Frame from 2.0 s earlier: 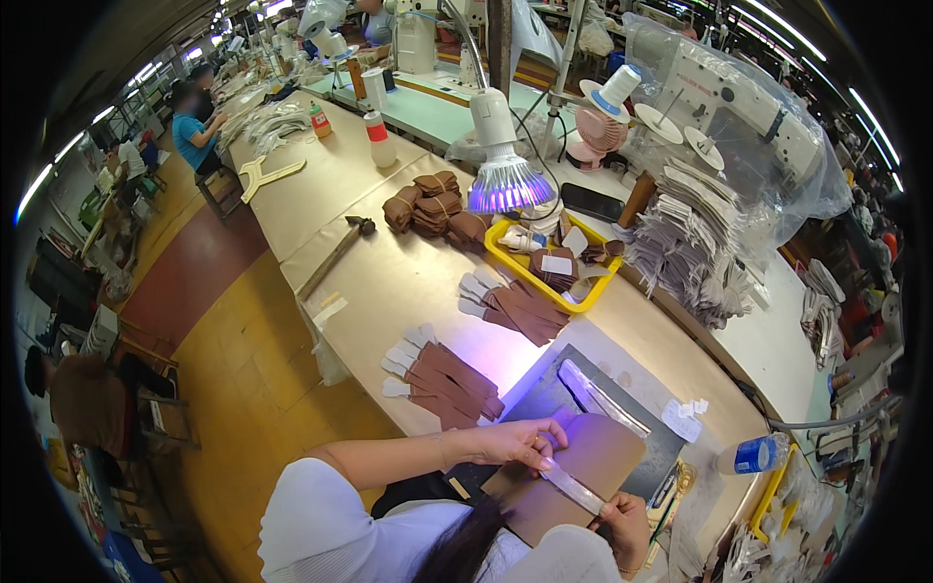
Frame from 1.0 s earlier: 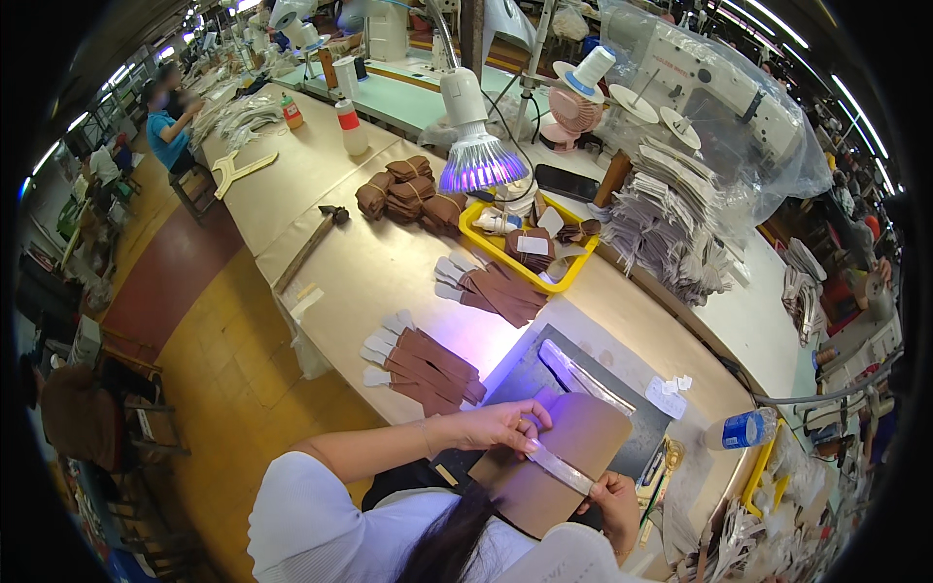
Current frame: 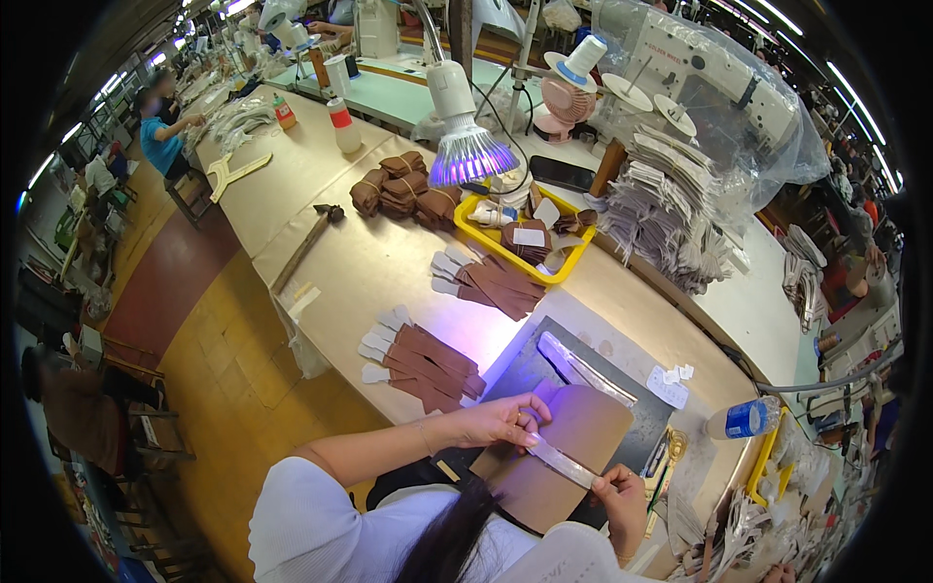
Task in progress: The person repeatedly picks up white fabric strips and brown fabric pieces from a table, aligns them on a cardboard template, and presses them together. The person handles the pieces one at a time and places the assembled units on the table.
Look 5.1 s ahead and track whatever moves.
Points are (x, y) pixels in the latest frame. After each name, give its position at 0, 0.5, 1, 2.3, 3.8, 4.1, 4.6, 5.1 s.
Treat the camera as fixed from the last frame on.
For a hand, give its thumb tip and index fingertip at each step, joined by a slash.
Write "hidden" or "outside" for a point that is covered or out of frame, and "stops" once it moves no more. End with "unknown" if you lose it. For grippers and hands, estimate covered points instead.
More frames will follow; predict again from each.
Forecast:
white fabric strip with brown backing: (563, 463) (563, 464) (563, 475) (536, 467) (546, 470) (550, 471) (587, 453) (581, 375)
left hand: (536, 441)/(548, 420) (534, 442)/(546, 422) (518, 434)/(527, 406) (511, 432)/(520, 399) (521, 437)/(521, 404) (521, 436)/(523, 404) (524, 399)/(534, 365) (542, 330)/(540, 317)
right hand: (594, 478)/(601, 488) (595, 483)/(611, 495) (599, 500)/(602, 492) (590, 477)/(578, 478) (558, 516)/(594, 471) (620, 503)/(615, 469) (671, 485)/(678, 454) (641, 406)/(650, 399)

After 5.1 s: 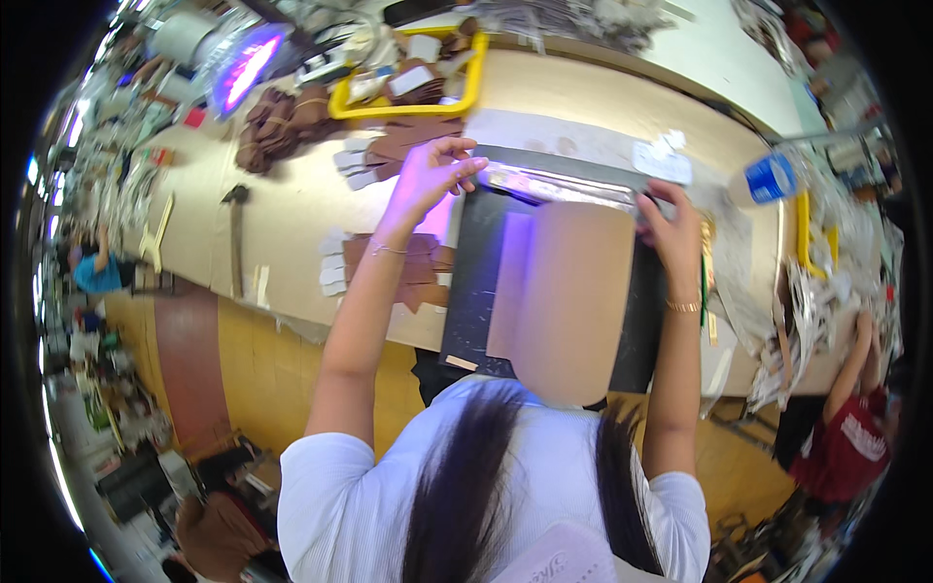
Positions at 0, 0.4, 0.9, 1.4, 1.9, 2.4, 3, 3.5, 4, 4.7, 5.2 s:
brown fabric strip with white tab: hidden (416, 131) (416, 131) (422, 130) (423, 129) (415, 144) (621, 342) (587, 323) (585, 321) (596, 328) (593, 317)
white fabric strip: hidden hidden hidden hidden hidden hidden hidden hidden hidden (709, 283) (578, 324)
left hand: (480, 162)/(474, 150) (346, 146)/(335, 146) (366, 143)/(340, 139) (379, 142)/(351, 135) (375, 133)/(356, 127) (376, 128)/(371, 123) (531, 305)/(541, 286) (533, 299)/(535, 284) (532, 298)/(534, 283) (535, 300)/(544, 295) (534, 286)/(552, 297)
right hand: (642, 198)/(650, 186) (648, 434)/(651, 423) (773, 375)/(778, 366) (786, 368)/(793, 362) (704, 427)/(713, 419) (665, 474)/(678, 464) (711, 447)/(727, 442) (575, 515)/(593, 505) (669, 398)/(677, 394) (717, 299)/(715, 291) (589, 322)/(601, 328)

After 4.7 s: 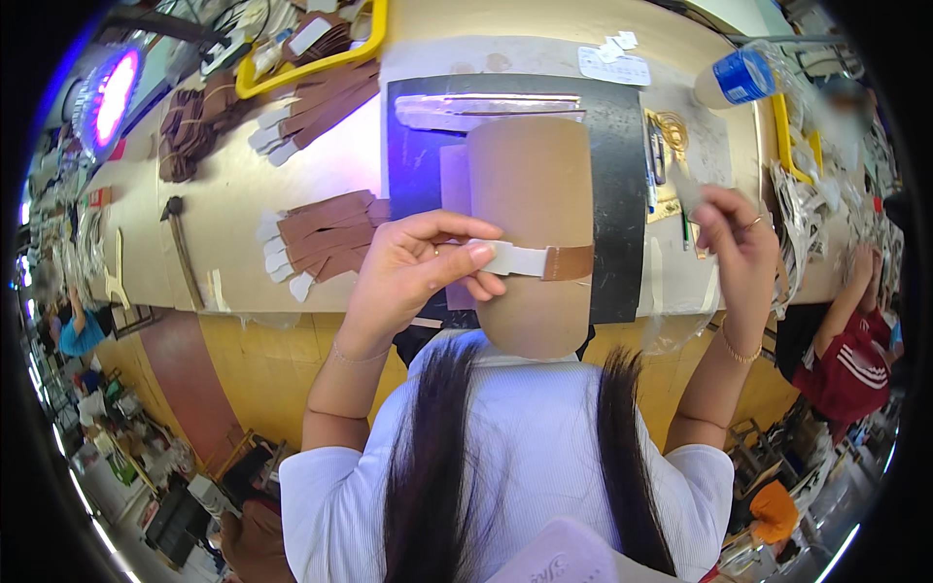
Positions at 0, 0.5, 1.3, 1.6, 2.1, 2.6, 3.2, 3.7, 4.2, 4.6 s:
brown fabric strip with white tab: (563, 262) (557, 250) (563, 257) (560, 256) (553, 258) (547, 249) (522, 255) (515, 257) (516, 272) (518, 266)
white fabric strip: (690, 192) (537, 263) (548, 272) (546, 269) (543, 269) (543, 261) (531, 264) (524, 267) (516, 262) (520, 260)
left hand: (480, 245)/(491, 236) (472, 231)/(499, 237) (489, 263)/(498, 238) (484, 257)/(480, 222) (479, 255)/(460, 212) (448, 250)/(422, 201) (444, 243)/(418, 198) (443, 245)/(420, 188) stops
right hand: (702, 210)/(698, 202) (549, 260)/(566, 263) (562, 278)/(579, 268) (571, 271)/(591, 268) (569, 268)/(593, 268) (589, 281)/(615, 267) (590, 252)/(597, 263) (596, 238)/(584, 248) (579, 233)/(574, 236) (590, 261)/(574, 243)

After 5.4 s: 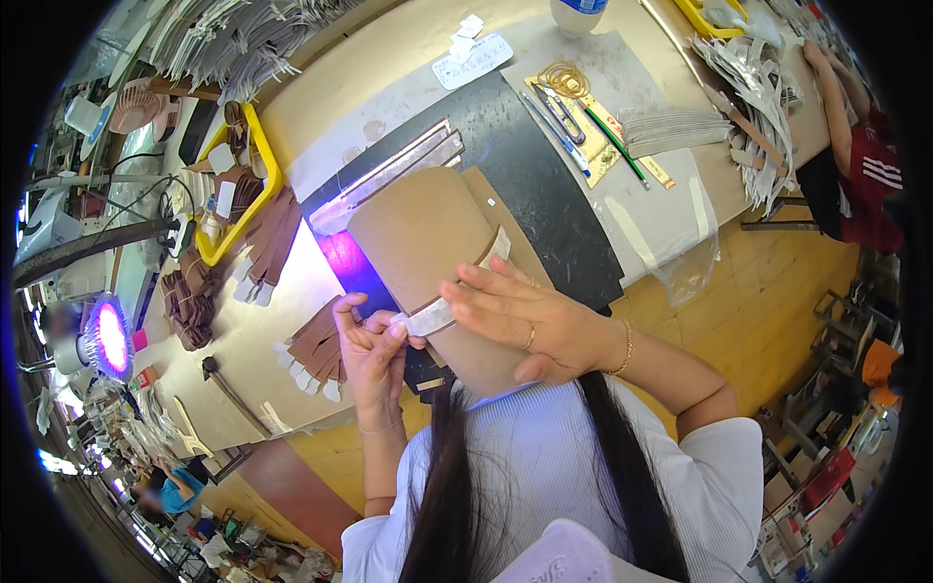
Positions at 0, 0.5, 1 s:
brown fabric strip with white tab: (455, 296) (466, 275) (476, 277)
white fabric strip: (453, 303) (469, 284) (479, 288)
right hand: (509, 397)/(447, 310) (543, 260)/(533, 198) (609, 249)/(610, 137)

